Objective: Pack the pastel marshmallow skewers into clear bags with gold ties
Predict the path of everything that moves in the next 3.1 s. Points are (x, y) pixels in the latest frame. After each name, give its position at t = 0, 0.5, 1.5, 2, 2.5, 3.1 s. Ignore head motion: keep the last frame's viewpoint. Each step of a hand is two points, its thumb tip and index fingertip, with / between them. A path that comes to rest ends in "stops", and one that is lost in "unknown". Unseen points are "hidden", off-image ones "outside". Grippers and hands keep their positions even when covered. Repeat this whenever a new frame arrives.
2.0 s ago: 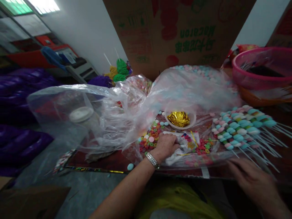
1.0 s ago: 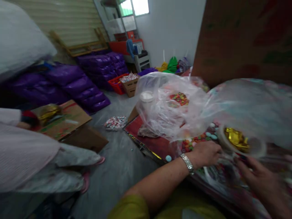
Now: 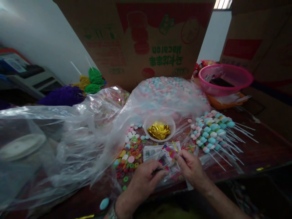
clear printed candy bag: (164, 161) (169, 157) (168, 168) (156, 170) (160, 165) (161, 172)
blue and white marshmallow skewer: hidden hidden hidden hidden (220, 131) (192, 167)
left hand: (165, 170)/(163, 174) (166, 163)/(168, 164) (178, 189)/(175, 185) (147, 169)/(153, 170) (151, 168)/(157, 164) (154, 173)/(159, 169)
right hand: (176, 155)/(179, 164) (181, 158)/(187, 171) (179, 181)/(187, 188) unknown

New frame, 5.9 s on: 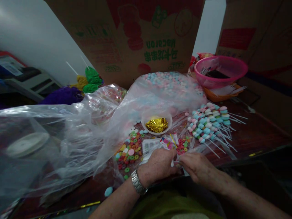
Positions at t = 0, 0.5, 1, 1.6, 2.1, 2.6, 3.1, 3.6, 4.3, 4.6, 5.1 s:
clear printed candy bag: (148, 159) (156, 152) (160, 151) (148, 136) (156, 164) (157, 170) (151, 169) (154, 168) (137, 175) stops
blue and white marshmallow skewer: (172, 163) (159, 153) (156, 148) (146, 133) (152, 162) (149, 174) (145, 186) (140, 199) (136, 178) stops
left hand: (181, 170)/(176, 160) (150, 134)/(151, 136) unknown
right hand: (183, 163)/(182, 170) (178, 159)/(181, 170) (168, 165)/(167, 168) (161, 160)/(159, 164) (179, 170)/(183, 179) (163, 182)/(161, 168) (149, 170)/(157, 180) (164, 169)/(160, 171) (156, 129)/(159, 127) (161, 121)/(160, 122) (160, 128)/(160, 131)

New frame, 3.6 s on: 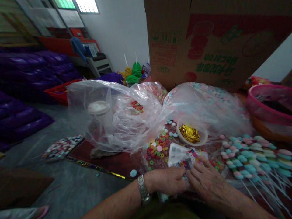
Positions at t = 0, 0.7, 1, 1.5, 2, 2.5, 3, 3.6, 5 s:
clear printed candy bag: (182, 173) (166, 170) (167, 167) (169, 169) (169, 169) (169, 174) (174, 187) (174, 188) (213, 174)
blue and white marshmallow skewer: (164, 196) (166, 173) (166, 170) (168, 172) (169, 172) (168, 177) (173, 190) (173, 192) (214, 172)
gold twist tie: hidden hidden hidden hidden hidden (180, 153) (181, 166) (183, 169) hidden
left hand: (194, 188)/(187, 192) (171, 156)/(172, 161) (171, 153)/(172, 157) (175, 155)/(175, 160) (175, 155)/(174, 162) (176, 156)/(176, 162) (182, 169)/(176, 182) (182, 175)/(180, 158) (209, 209)/(208, 169)
right hand: (192, 181)/(186, 179) (186, 136)/(189, 135) (196, 130)/(194, 131) (193, 137)/(192, 139) (193, 133)/(194, 137) (179, 162)/(184, 174) (176, 172)/(183, 180) (179, 176)/(183, 182) (206, 181)/(199, 175)

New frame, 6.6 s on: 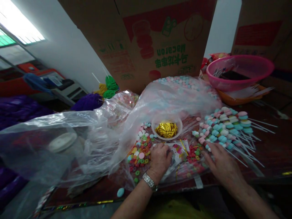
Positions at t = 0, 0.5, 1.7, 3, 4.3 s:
pink and blue marshmallow skewer: (202, 141) (201, 139) (201, 139) (189, 170) (182, 169)
clear printed candy bag: (176, 152) (174, 153) (173, 155) (180, 174) (178, 171)
left hand: (170, 152)/(168, 152) (169, 165)/(171, 167) (165, 162)/(170, 159) (193, 192)/(182, 178) (183, 189)/(181, 174)
right hand: (204, 152)/(203, 144) (177, 163)/(178, 167) (215, 153)/(212, 154) (209, 168)/(206, 175) (199, 170)/(184, 157)

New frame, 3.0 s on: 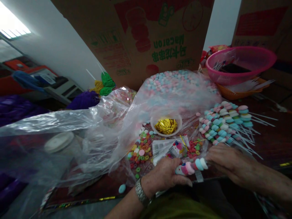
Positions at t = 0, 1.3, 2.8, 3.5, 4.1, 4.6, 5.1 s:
pink and blue marshmallow skewer: (191, 167) (183, 166) hidden (163, 174) (166, 174) hidden hidden
clear printed candy bag: (181, 170) (179, 168) (179, 166) (167, 169) (172, 165) (173, 162) (173, 160)
left hand: (194, 187)/(183, 174) (184, 185)/(182, 170) (178, 160)/(181, 167) (169, 160)/(174, 166) (174, 156)/(177, 163) (173, 156)/(174, 161) (174, 162)/(175, 168)
right hand: (210, 164)/(208, 170) (200, 166)/(185, 154) (180, 177)/(175, 170) (172, 167)/(174, 175) (174, 155)/(177, 157) (173, 160)/(178, 167) (174, 159)/(176, 166)

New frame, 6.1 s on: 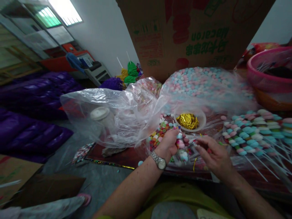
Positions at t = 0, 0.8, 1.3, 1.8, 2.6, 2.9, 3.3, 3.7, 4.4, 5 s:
pink and blue marshmallow skewer: (181, 145) (180, 147) (180, 151) (182, 150) (186, 162) (185, 164) (174, 158) (167, 153) (168, 151) (176, 160)
clear printed candy bag: (181, 145) (180, 147) (180, 151) (182, 150) (187, 160) (185, 164) (198, 157) (167, 153) (168, 151) (176, 160)
gold twist tie: hidden hidden hidden hidden hidden hidden hidden hidden (188, 115) (176, 141)
left hand: (181, 131)/(182, 131) (179, 134)/(181, 135) (179, 139)/(182, 141) (183, 135)/(183, 137) (193, 146)/(194, 153) (198, 149)/(199, 156) (195, 163)/(197, 163) (173, 142)/(172, 147) (170, 136)/(170, 138) (181, 145)/(179, 153)
right hand: (197, 148)/(194, 142) (184, 165)/(182, 164) (186, 169)/(185, 174) (192, 161)/(190, 152) (200, 142)/(195, 141) (202, 151)/(188, 147) (200, 165)/(205, 174) (187, 124)/(190, 129) (187, 119)/(187, 122) (181, 144)/(176, 129)

